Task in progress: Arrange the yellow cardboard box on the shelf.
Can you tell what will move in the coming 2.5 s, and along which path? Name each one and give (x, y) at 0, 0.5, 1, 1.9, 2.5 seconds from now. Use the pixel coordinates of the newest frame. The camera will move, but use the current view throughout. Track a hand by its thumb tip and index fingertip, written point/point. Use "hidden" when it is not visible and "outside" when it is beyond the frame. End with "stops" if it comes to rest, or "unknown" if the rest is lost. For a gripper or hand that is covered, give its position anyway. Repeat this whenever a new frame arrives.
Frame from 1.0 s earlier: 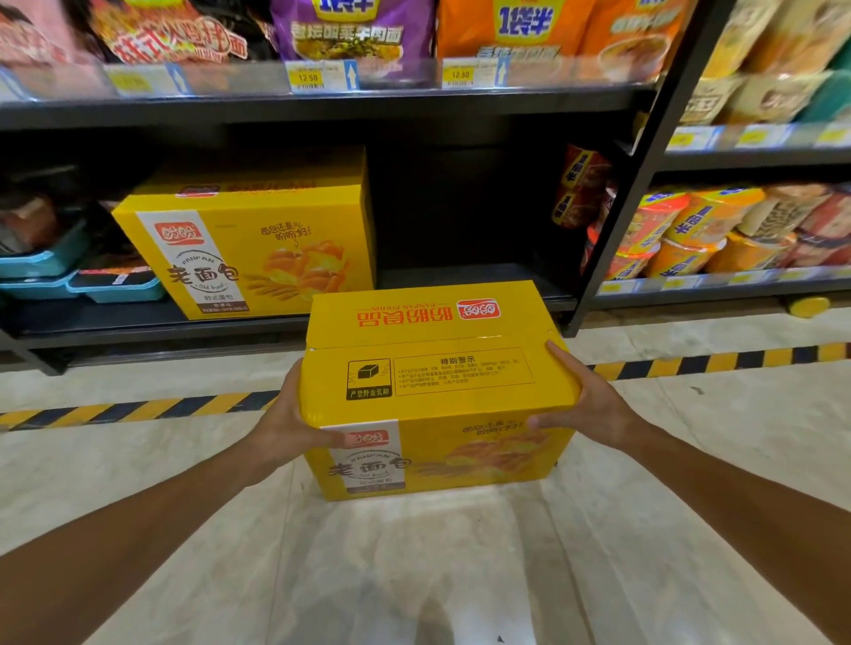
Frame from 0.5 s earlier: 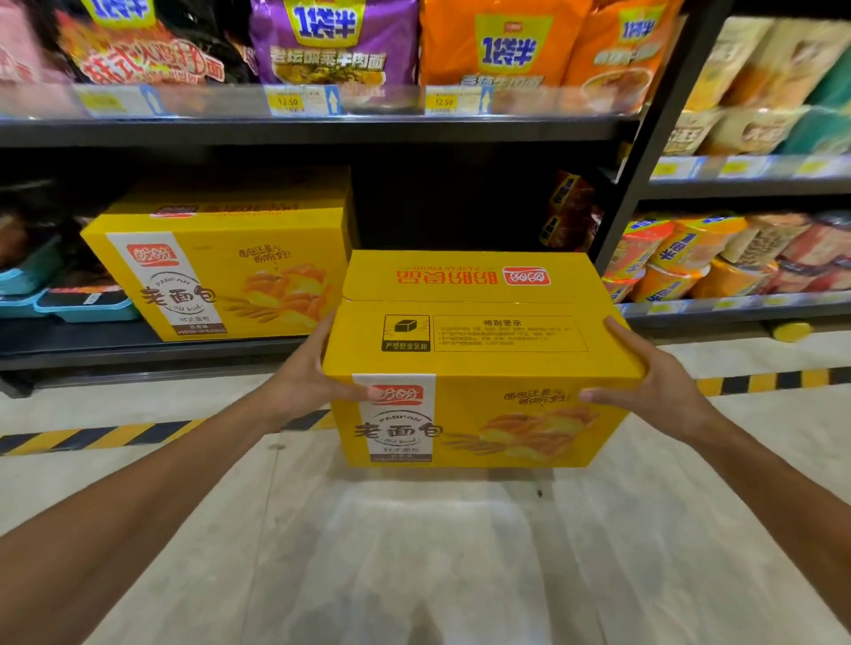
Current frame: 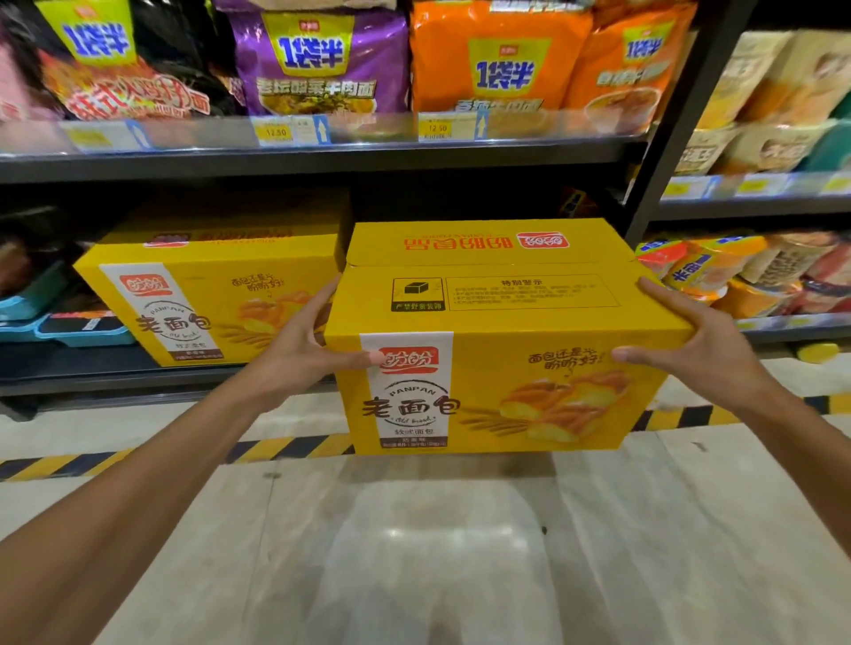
yellow cardboard bread box: (503, 335) (491, 324) (492, 308) (477, 276) (472, 268)
left hand: (373, 358)/(352, 274) (387, 354)/(363, 277) (399, 343)/(405, 288) (419, 296)/(414, 242) (411, 299)/(411, 229)
right hand: (623, 355)/(636, 279) (591, 350)/(606, 282) (552, 348)/(580, 296) (520, 308)/(545, 244) (515, 301)/(539, 230)

